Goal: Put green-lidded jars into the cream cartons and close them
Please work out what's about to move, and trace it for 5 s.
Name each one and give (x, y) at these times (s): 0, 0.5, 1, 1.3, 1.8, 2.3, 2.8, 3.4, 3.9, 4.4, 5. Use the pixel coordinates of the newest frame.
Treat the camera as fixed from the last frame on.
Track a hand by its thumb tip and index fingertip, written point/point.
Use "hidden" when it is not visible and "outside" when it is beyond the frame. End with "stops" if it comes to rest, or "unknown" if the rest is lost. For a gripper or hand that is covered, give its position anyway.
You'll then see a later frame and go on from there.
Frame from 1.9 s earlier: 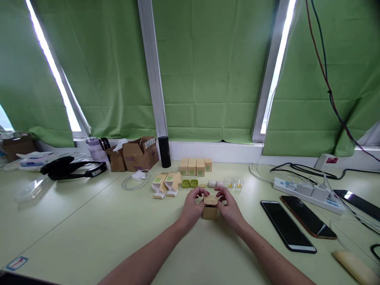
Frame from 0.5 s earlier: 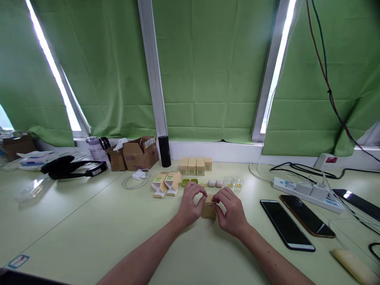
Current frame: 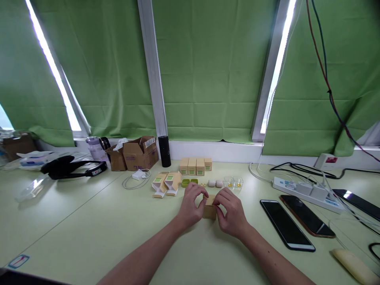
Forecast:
small cream carton: (210, 207) (209, 207) (209, 204) (210, 204) (211, 203) (211, 201) (214, 201) (212, 175) (214, 170) hidden hidden
left hand: (204, 199)/(207, 199) (203, 201)/(208, 196) (200, 195)/(204, 192) (199, 194)/(203, 190) (199, 195)/(204, 190) (198, 193)/(202, 191) (211, 210)/(219, 190) (210, 176)/(216, 167) (211, 171)/(218, 164) (215, 179)/(218, 172) (218, 180)/(217, 172)
right hand: (217, 207)/(216, 210) (218, 209)/(215, 207) (222, 201)/(217, 193) (221, 203)/(216, 195) (223, 201)/(218, 192) (225, 206)/(220, 200) stops

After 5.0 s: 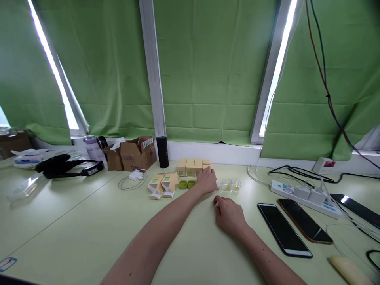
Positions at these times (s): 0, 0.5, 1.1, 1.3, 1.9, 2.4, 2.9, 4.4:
green square lid: (191, 184) (191, 184) (191, 184) (191, 184) (192, 184) (201, 190) (206, 198) (188, 185)
left hand: (216, 182)/(214, 174) (217, 181)/(215, 172) (212, 175)/(212, 170) (196, 173)/(198, 169) (192, 188)/(191, 182) (197, 197)/(203, 187) (207, 205)/(206, 196) (191, 187)/(190, 178)
right hand: (220, 209)/(216, 205) (220, 209)/(216, 205) (220, 209)/(216, 205) (220, 209)/(215, 205) (220, 209)/(215, 205) (216, 204)/(213, 197) (208, 205)/(210, 193) (211, 196)/(208, 195)

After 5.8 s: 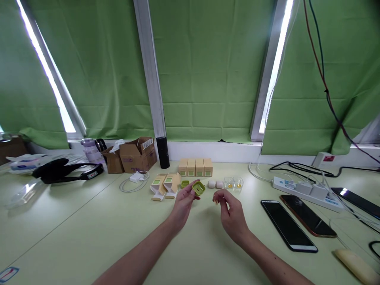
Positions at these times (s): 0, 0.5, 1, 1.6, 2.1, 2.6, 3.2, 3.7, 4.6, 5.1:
green square lid: (199, 188) (206, 195) (207, 197) (209, 199) (209, 202) (209, 204) (210, 206) (208, 202) stops
small yellow pull loop: hidden (217, 191) (216, 193) (213, 198) (210, 202) hidden hidden (206, 200) stops
left hand: (197, 190)/(199, 181) (204, 196)/(208, 187) (205, 197)/(211, 189) (206, 200)/(211, 191) (207, 202)/(212, 193) (208, 203)/(213, 195) (209, 204)/(215, 198) (206, 200)/(211, 194) (205, 198)/(205, 200) (205, 198)/(204, 202)
right hand: (220, 198)/(215, 203) (218, 192)/(216, 192) (219, 193)/(215, 190) (216, 198)/(211, 194) (217, 201)/(211, 201) (216, 202)/(211, 204) (214, 203)/(211, 208) (218, 210)/(210, 198) (216, 205)/(211, 193) (216, 205)/(210, 194)

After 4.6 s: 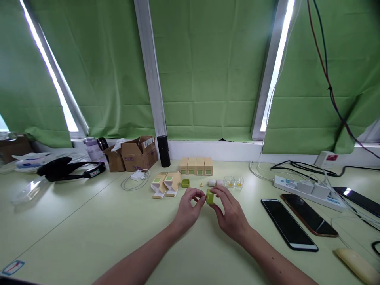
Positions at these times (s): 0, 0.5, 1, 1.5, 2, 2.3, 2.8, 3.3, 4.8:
left hand: (205, 196)/(204, 198) (204, 196)/(204, 200) (204, 196)/(204, 200) (204, 196)/(203, 200) (203, 196)/(203, 200) (203, 196)/(203, 200) (202, 196)/(202, 199) (202, 195)/(202, 199) (205, 202)/(208, 190)

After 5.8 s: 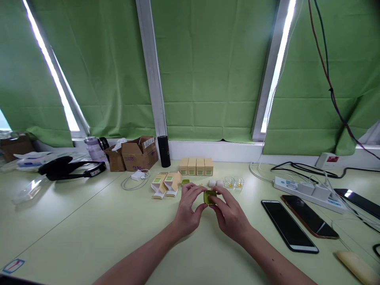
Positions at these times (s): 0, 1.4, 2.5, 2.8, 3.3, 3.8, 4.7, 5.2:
green square lid: (210, 197) (210, 194) (212, 200) (210, 200) (204, 195) (202, 195) stops
small yellow pull loop: hidden hidden (210, 198) (206, 199) (198, 197) (202, 196) (200, 193) (198, 193)
white rounded insert: (220, 183) (220, 183) (220, 183) (220, 183) (220, 183) (218, 183) (219, 190) (220, 193)
left hand: (205, 202)/(208, 191) (204, 201)/(207, 189) (209, 207)/(212, 192) (209, 209)/(211, 192) (206, 204)/(202, 191) (206, 205)/(200, 190) (204, 201)/(199, 187) (204, 201)/(200, 186)
right hand: (215, 203)/(207, 196) (216, 201)/(209, 196) (217, 189)/(214, 201) (217, 189)/(215, 203) (222, 192)/(219, 187) (223, 186)/(218, 185) (223, 191)/(220, 186) (218, 198)/(217, 186)

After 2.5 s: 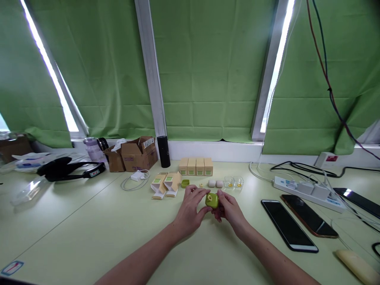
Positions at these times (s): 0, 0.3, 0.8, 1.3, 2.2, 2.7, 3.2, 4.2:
green square lid: (212, 200) (210, 201) (204, 195) (202, 195) (200, 192) (201, 193) (201, 193) (205, 199)
small yellow pull loop: (210, 198) (206, 199) (198, 197) (202, 197) (200, 193) (198, 193) (195, 193) (200, 197)
white rounded insert: (219, 184) (219, 184) (219, 184) (218, 183) (219, 190) (220, 193) (220, 193) (213, 200)
left hand: (209, 207)/(212, 192) (209, 210)/(211, 192) (206, 205)/(202, 191) (206, 205)/(200, 190) (204, 201)/(199, 187) (204, 202)/(200, 186) (203, 201)/(201, 186) (204, 207)/(208, 192)
right hand: (217, 189)/(214, 201) (217, 190)/(215, 203) (222, 192)/(219, 187) (223, 186)/(218, 185) (223, 192)/(220, 186) (218, 198)/(217, 186) (217, 193)/(216, 187) (211, 198)/(209, 197)

